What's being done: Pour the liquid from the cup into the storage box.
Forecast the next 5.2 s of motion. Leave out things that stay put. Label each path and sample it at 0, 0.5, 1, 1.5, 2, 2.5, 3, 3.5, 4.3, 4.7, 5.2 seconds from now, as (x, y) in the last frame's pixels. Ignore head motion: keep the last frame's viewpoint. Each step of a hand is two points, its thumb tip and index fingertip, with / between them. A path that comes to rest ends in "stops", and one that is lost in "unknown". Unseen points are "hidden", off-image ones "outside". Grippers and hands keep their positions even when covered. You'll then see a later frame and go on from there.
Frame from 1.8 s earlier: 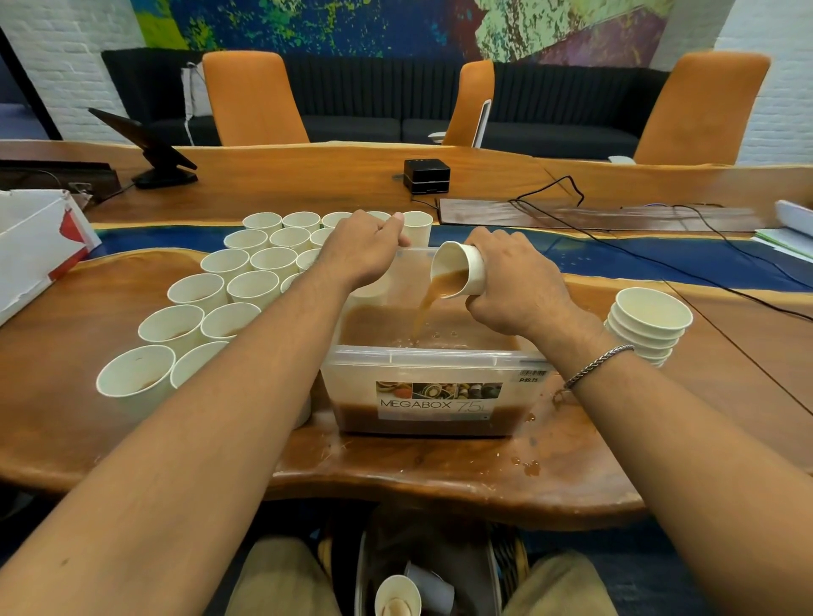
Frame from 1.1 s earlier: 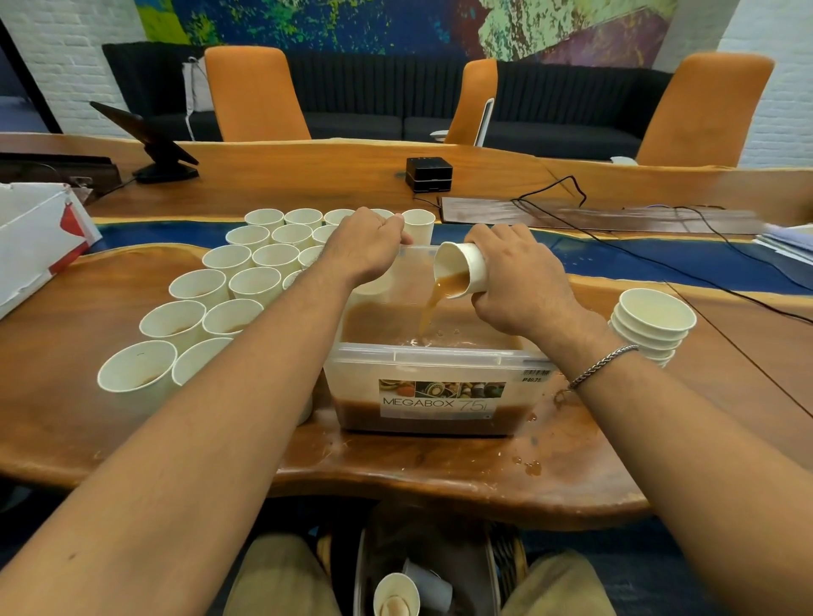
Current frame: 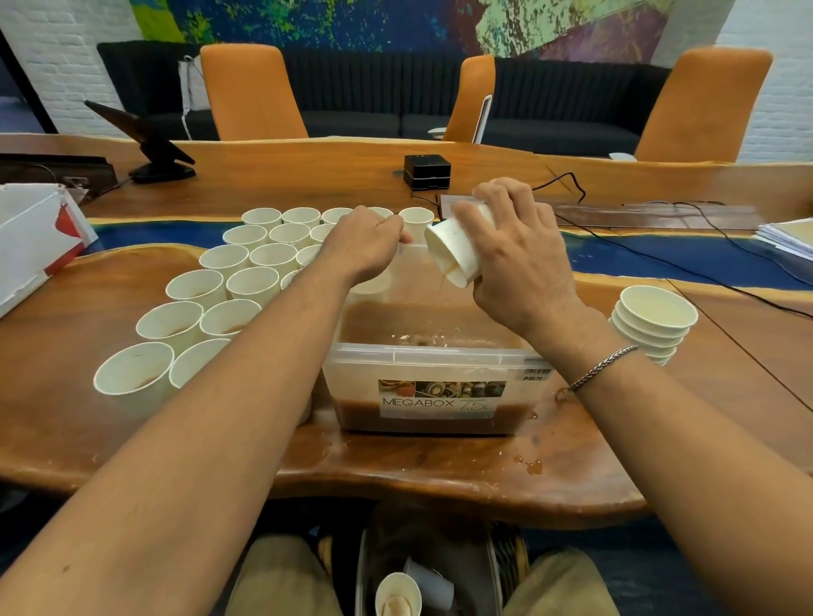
white paper cup: (457, 246) (481, 225) (665, 207) (686, 272) (657, 303) stops
white paper cup: (415, 225) (415, 225) (415, 225) (415, 225) (415, 225) (415, 225) (416, 232) (432, 212) (479, 197) (465, 243) (464, 251)
left hand: (393, 217)/(414, 242) (438, 179)/(453, 217) (635, 141)/(642, 191) (670, 202)/(656, 247) (487, 164)/(490, 181) (394, 203)/(399, 209) (406, 207)/(403, 208) (420, 182)/(417, 184) (464, 153)/(460, 148) (451, 196)/(446, 205) (405, 220)/(410, 235)
right hand: (475, 282)/(463, 209) (445, 252)/(491, 207) (643, 208)/(701, 142) (662, 261)/(713, 215) (514, 183)/(542, 160) (408, 210)/(424, 220) (434, 216)/(434, 220) (448, 199)/(449, 210) (455, 188)/(479, 174) (440, 259)/(464, 212) (447, 279)/(461, 225)

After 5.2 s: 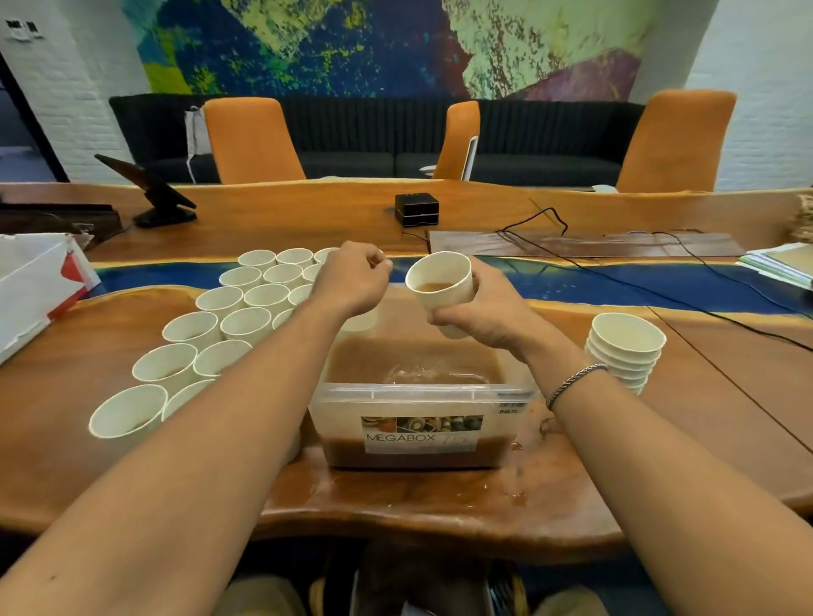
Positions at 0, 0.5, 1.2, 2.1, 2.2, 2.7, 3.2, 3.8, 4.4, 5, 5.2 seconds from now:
white paper cup: (442, 290) (442, 293) (437, 311) (436, 314) (436, 314) (438, 313) (439, 314) (438, 310) (433, 294) (439, 298) (455, 283)
left hand: (388, 261)/(393, 275) (388, 281)/(393, 279) (388, 278)/(396, 277) (387, 278)/(394, 275) (387, 278)/(395, 275) (387, 279)/(394, 275) (387, 277)/(395, 276) (388, 278)/(395, 276) (386, 281)/(395, 278) (388, 279)/(395, 280) (400, 238)/(407, 269)
right hand: (426, 317)/(439, 265) (433, 326)/(439, 280) (431, 343)/(436, 295) (432, 346)/(433, 294) (433, 344)/(434, 295) (438, 342)/(437, 287) (443, 339)/(438, 287) (446, 331)/(436, 278) (449, 321)/(436, 265) (427, 329)/(450, 289) (426, 300)/(460, 259)

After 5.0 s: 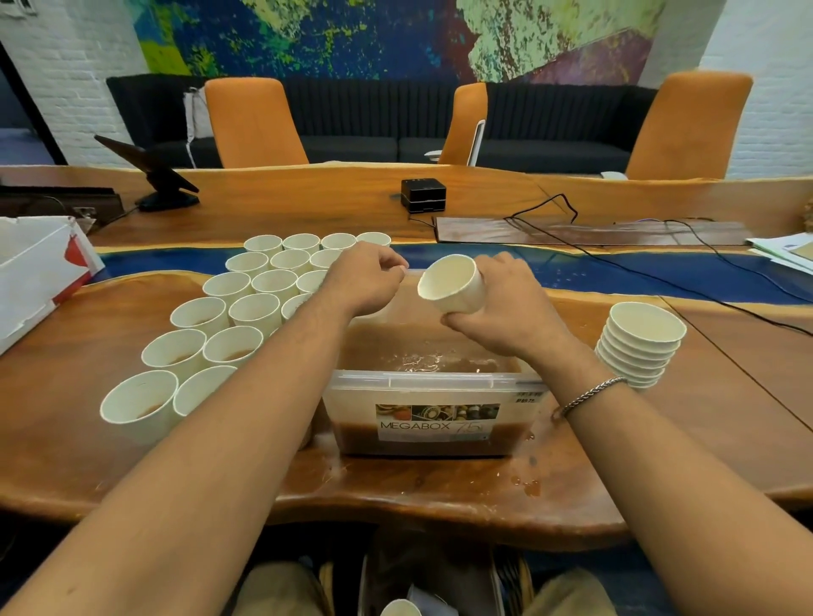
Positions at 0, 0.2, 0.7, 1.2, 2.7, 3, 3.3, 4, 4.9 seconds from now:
white paper cup: (453, 285) (470, 270) (618, 229) (663, 292) (645, 317) stops
white paper cup: hidden hidden (380, 296) (380, 296) (366, 292) (397, 282) (432, 234) (484, 216) (463, 271)
left hand: (401, 265)/(407, 267) (414, 223)/(420, 255) (592, 164)/(608, 206) (658, 240)/(645, 253) (345, 290)/(336, 282) (365, 279)/(350, 273) (418, 201)/(407, 225) (466, 165)/(468, 181) (407, 236)/(407, 264)
right hand: (441, 316)/(464, 276) (441, 287)/(476, 245) (593, 231)/(656, 182) (641, 297)/(692, 262) (386, 293)/(393, 295) (427, 276)/(433, 287) (461, 227)/(462, 233) (498, 181)/(494, 191) (441, 297)/(461, 239)

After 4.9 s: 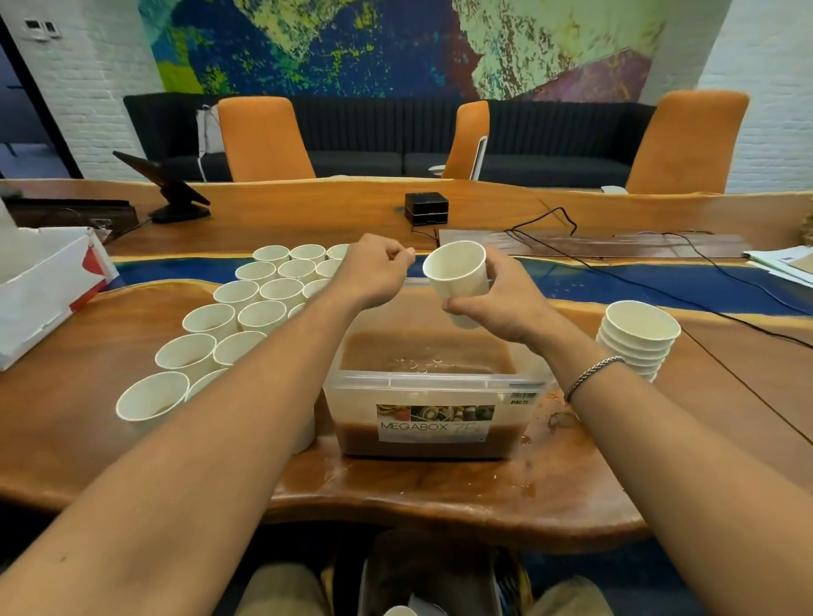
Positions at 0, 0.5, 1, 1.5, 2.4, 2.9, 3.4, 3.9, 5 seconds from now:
white paper cup: (460, 278) (457, 290) (455, 300) (454, 301) (453, 301) (454, 300) (452, 304) (450, 301) (505, 245)
left hand: (409, 246)/(408, 273) (397, 256)/(406, 272) (396, 256)/(404, 273) (396, 259)/(403, 275) (396, 258)/(404, 274) (397, 259)/(404, 272) (397, 258)/(404, 272) (397, 260)/(404, 274) (463, 187)/(481, 221)
right hand: (440, 304)/(460, 250) (452, 327)/(459, 271) (450, 338)/(458, 278) (451, 335)/(458, 278) (453, 331)/(455, 273) (455, 330)/(454, 270) (455, 330)/(447, 271) (458, 322)/(442, 265) (481, 255)/(533, 196)

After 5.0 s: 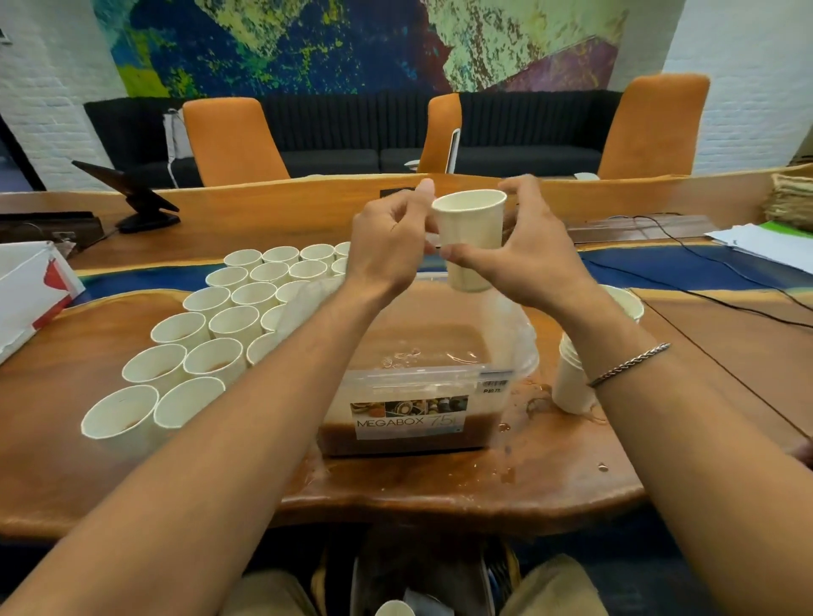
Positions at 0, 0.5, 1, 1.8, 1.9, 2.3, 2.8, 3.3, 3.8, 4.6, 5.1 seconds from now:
white paper cup: (469, 236) (631, 238) (611, 301) stops
white paper cup: hidden (343, 288) (343, 288) (343, 288) (343, 288) (349, 287) (390, 244) (438, 209) (433, 258) (426, 271) (423, 280)
left hand: (422, 180)/(443, 214) (617, 186)/(618, 186) (555, 222)/(559, 234) (330, 261)/(331, 261) (326, 266)/(330, 264) (334, 286)/(326, 280) (373, 222)/(377, 227) (407, 151)/(411, 179) (388, 267)/(392, 271) (377, 275)/(383, 268) (380, 266)/(386, 273)
right hand: (443, 247)/(492, 186) (607, 246)/(657, 186) (581, 262)/(620, 208) (366, 258)/(373, 261) (365, 268)/(371, 267) (367, 281)/(366, 284) (401, 209)/(412, 221) (416, 226)/(437, 193) (414, 286)/(431, 231) (420, 308)/(427, 252) (419, 318)/(422, 262)

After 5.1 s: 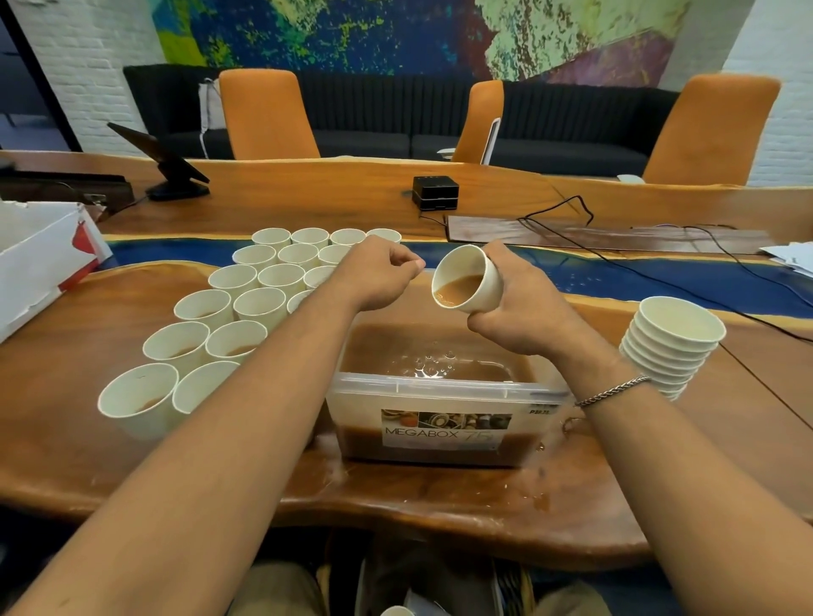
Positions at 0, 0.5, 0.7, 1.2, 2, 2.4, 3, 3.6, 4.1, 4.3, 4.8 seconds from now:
white paper cup: (467, 279) (464, 284) (465, 285) (467, 282) (471, 282) (472, 282) (470, 283) (476, 260) (471, 267) (486, 252) (679, 211)
left hand: (420, 259)/(426, 267) (420, 259)/(426, 263) (420, 260)/(426, 263) (419, 261)/(425, 263) (418, 261)/(425, 261) (417, 261)/(424, 261) (418, 261)/(424, 262) (418, 262)/(424, 263) (420, 250)/(422, 267) (429, 204)/(447, 236) (639, 134)/(655, 179)
right hand: (460, 320)/(469, 259) (459, 326)/(464, 263) (460, 325)/(465, 263) (466, 320)/(470, 257) (475, 317)/(473, 249) (475, 315)/(472, 247) (477, 310)/(470, 247) (486, 292)/(478, 227) (461, 304)/(486, 248) (456, 285)/(501, 233) (647, 192)/(709, 149)

